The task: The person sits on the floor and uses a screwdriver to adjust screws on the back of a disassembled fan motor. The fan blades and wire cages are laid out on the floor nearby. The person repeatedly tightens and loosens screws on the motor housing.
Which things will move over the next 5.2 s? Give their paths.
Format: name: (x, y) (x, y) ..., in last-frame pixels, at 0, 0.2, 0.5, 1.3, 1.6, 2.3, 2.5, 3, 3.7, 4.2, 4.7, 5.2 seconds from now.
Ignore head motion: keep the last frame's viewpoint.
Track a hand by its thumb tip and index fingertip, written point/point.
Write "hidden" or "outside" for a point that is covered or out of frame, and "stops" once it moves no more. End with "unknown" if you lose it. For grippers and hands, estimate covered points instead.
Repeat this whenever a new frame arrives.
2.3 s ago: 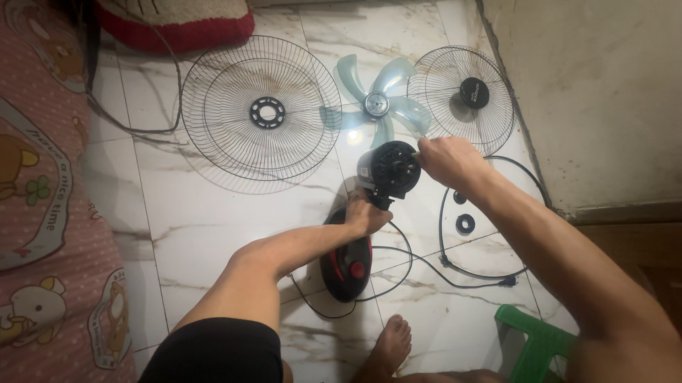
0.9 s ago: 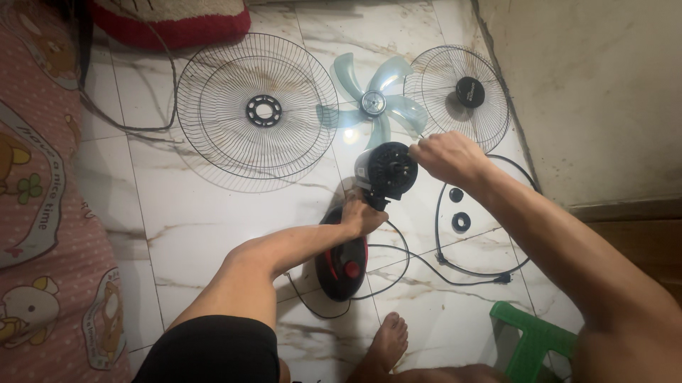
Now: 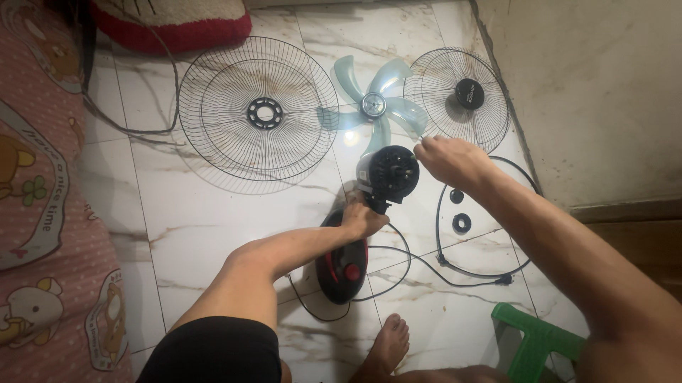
right hand: (429, 160)/(428, 154) (428, 161)/(429, 159) (422, 150)/(428, 163) (423, 159)/(421, 153) (417, 161)/(428, 163) (425, 159)/(430, 161) (427, 160)/(425, 155) (415, 161)/(432, 165) (428, 162)/(438, 160) (418, 161)/(434, 167) (419, 161)/(434, 162) (421, 160)/(428, 157)

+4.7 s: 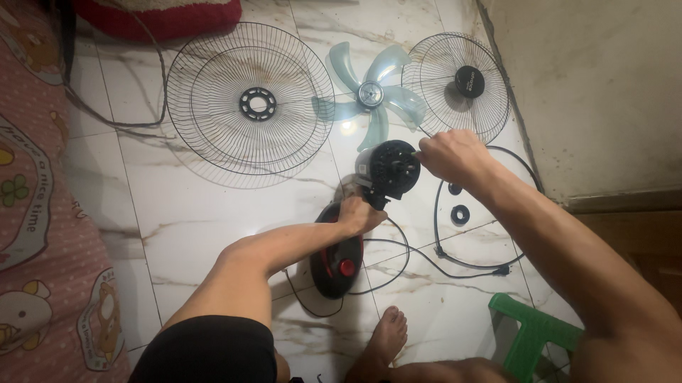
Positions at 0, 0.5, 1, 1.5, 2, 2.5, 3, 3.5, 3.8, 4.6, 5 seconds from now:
green-handled screwdriver: (417, 154) (415, 152) (413, 152) (408, 153) (435, 125) (395, 160) hidden hidden hidden (397, 127) (389, 133)
black and red fan body with motor: (376, 199) (375, 200) (372, 200) (369, 198) (368, 199) (362, 200) (367, 203) stops
left hand: (381, 213)/(376, 198) (380, 213)/(378, 203) (378, 213)/(374, 203) (377, 210)/(373, 194) (376, 212)/(372, 205) (371, 214)/(367, 197) (375, 214)/(367, 187) (377, 216)/(370, 190) (376, 216)/(372, 198) (374, 216)/(367, 193) (372, 217)/(369, 201)
right hand: (419, 154)/(433, 155) (421, 154)/(428, 150) (419, 151)/(423, 147) (411, 150)/(424, 159) (438, 132)/(442, 142) (393, 166)/(395, 168) (383, 172)/(387, 175) (383, 173)/(388, 174) (383, 178)/(386, 176) (391, 133)/(387, 134) (384, 138)/(382, 137)

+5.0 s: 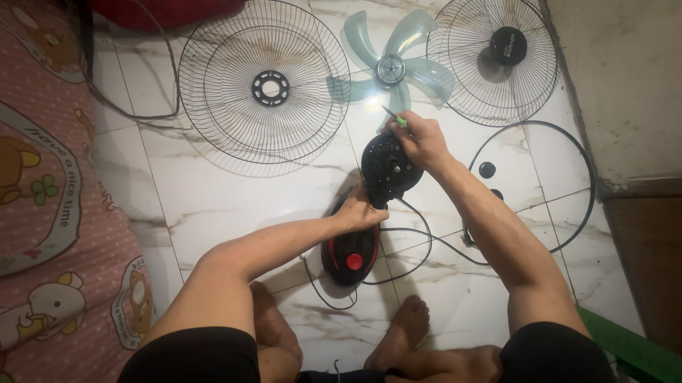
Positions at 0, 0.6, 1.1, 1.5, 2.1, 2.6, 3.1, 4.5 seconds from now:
green-handled screwdriver: (397, 119) (410, 114) (413, 120) (379, 143) (377, 148) (376, 137) (413, 112) (424, 152)
right hand: (391, 126)/(390, 124) (402, 125)/(400, 122) (413, 138)/(415, 131) (387, 156)/(390, 146) (387, 160)/(387, 149) (386, 160)/(392, 141) (421, 127)/(421, 107) (427, 156)/(432, 150)

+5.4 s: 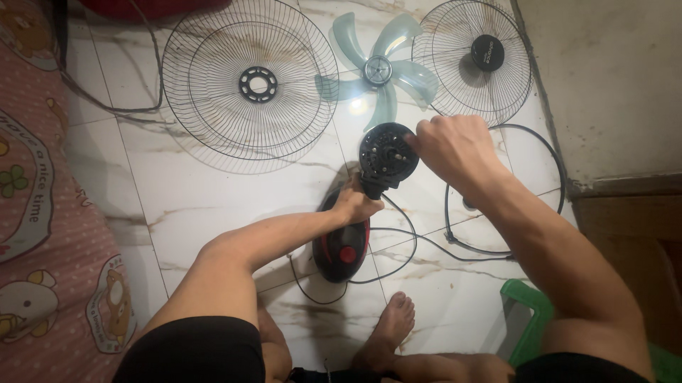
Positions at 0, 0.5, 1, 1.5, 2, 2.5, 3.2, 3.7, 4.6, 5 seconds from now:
green-handled screwdriver: (410, 139) (408, 139) (414, 145) (409, 141) (397, 144) (408, 142) (406, 144) (404, 148) (412, 145) (416, 147)
right hand: (409, 139)/(430, 141) (414, 141)/(425, 136) (422, 141)/(435, 141) (411, 142)/(429, 148) (409, 148)/(417, 146) (419, 142)/(427, 143) (419, 155)/(425, 149) (418, 159)/(424, 163) (422, 152)/(428, 150) (422, 150)/(436, 153)

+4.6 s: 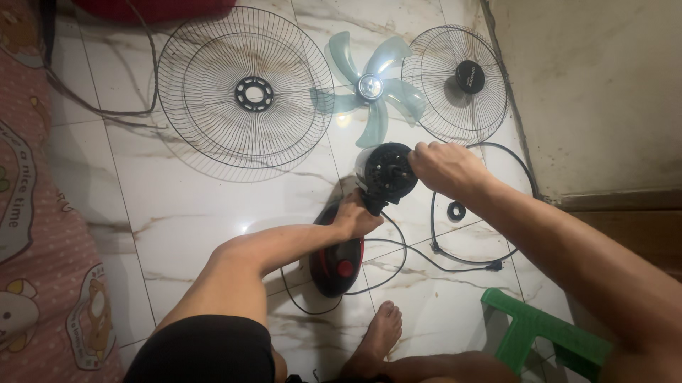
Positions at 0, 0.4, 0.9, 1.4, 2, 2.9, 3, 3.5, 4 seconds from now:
green-handled screwdriver: (409, 156) (413, 158) (419, 156) (399, 162) (397, 161) (389, 161) (388, 161) (389, 160) (398, 162)
right hand: (419, 163)/(424, 161) (419, 161)/(431, 164) (423, 151)/(442, 151) (403, 162)/(405, 159) (401, 162)/(403, 159) (397, 164)/(399, 159) (397, 164)/(400, 164) (396, 157)/(399, 157) (404, 164)/(412, 157)

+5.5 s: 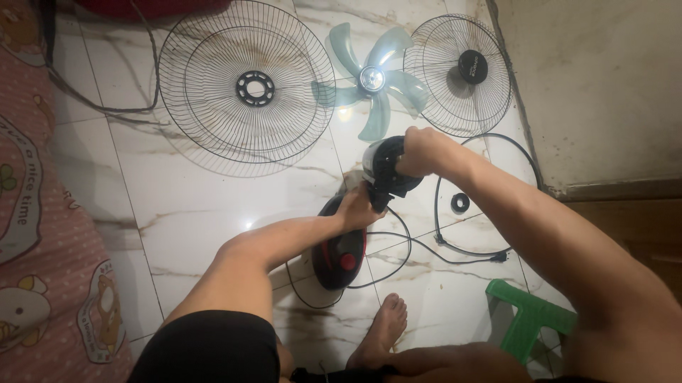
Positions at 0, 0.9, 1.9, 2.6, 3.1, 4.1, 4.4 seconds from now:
right hand: (404, 158)/(416, 147) (410, 165)/(413, 165) (399, 155)/(401, 148) (403, 164)/(394, 158) (406, 163)/(411, 164) (395, 164)/(399, 165) (402, 155)/(406, 152)

